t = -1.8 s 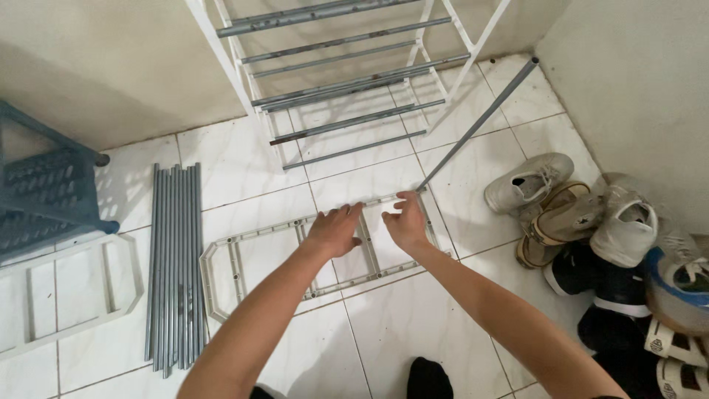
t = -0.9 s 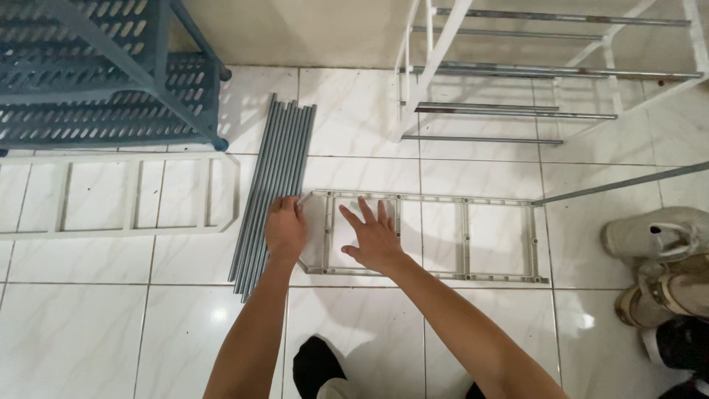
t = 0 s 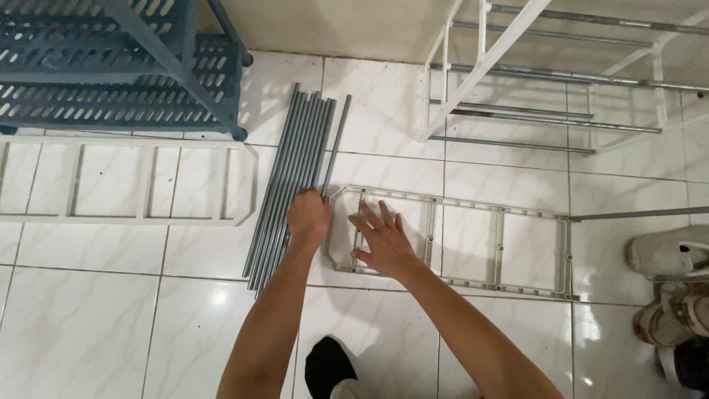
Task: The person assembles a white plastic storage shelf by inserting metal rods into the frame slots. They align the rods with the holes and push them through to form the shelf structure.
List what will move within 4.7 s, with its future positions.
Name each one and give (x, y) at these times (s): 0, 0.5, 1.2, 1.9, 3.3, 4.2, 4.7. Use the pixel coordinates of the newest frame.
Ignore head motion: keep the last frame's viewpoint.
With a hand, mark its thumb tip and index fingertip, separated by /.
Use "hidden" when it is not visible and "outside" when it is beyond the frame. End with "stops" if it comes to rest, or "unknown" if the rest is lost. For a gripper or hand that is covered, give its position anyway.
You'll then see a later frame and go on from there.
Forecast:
gray metal rod: (327, 183) (362, 181) (435, 134) (628, 165) (604, 178) (599, 171) (606, 182)
left hand: (327, 200)/(317, 202) (361, 193)/(356, 194) (444, 191)/(437, 186) (525, 213)/(525, 196) (449, 248)/(450, 215) (428, 264)/(447, 212) (424, 263)/(445, 215)
right hand: (354, 256)/(352, 218) (439, 234)/(444, 215) (448, 231)/(438, 215) (523, 210)/(517, 205) (512, 205)/(509, 204) (510, 205)/(508, 204) (511, 211)/(511, 206)

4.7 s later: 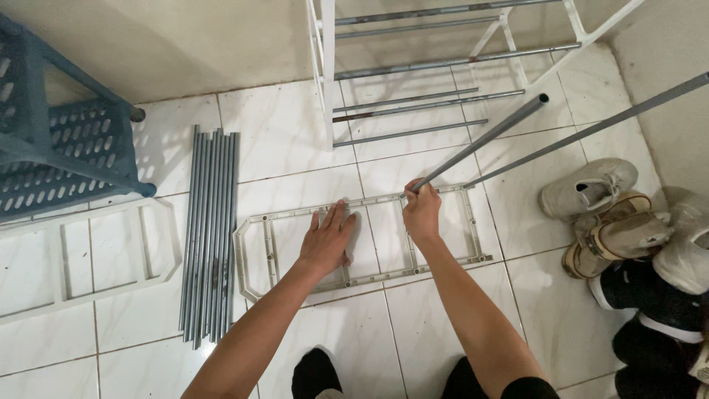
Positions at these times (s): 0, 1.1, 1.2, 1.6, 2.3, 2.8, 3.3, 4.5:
gray metal rod: (474, 146) (487, 139) stops
gray metal rod: hidden hidden hidden hidden (232, 220) (286, 182) (332, 155) (398, 148)
left hand: (345, 265)/(353, 214) (281, 232)/(278, 216) (259, 226)/(256, 216) (232, 227)/(231, 224) (237, 217)/(228, 222) (289, 195)/(287, 196) (326, 200)/(327, 193) (346, 264)/(337, 220)
right hand: (412, 193)/(410, 189) (297, 241)/(286, 216) (281, 242)/(267, 214) (268, 255)/(262, 218) (269, 242)/(271, 218) (308, 212)/(309, 214) (344, 209)/(343, 207) (365, 191)/(352, 189)

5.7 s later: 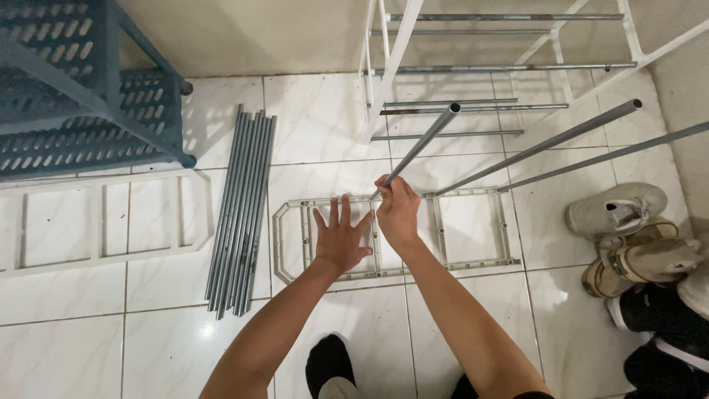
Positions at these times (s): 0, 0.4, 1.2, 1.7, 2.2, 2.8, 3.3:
gray metal rod: (414, 153) (418, 152) (420, 157) (419, 153) (445, 131) (459, 143) (464, 123)
left hand: (371, 252)/(371, 212) (363, 246)/(357, 206) (355, 244)/(353, 208) (334, 234)/(328, 201) (322, 254)/(329, 210) (328, 249)/(332, 206) (310, 235)/(306, 210)
right hand: (386, 186)/(381, 183) (386, 190)/(384, 185) (386, 190)/(380, 185) (385, 190)/(382, 186) (401, 175)/(398, 174) (409, 181)/(405, 178) (371, 211)/(385, 194)

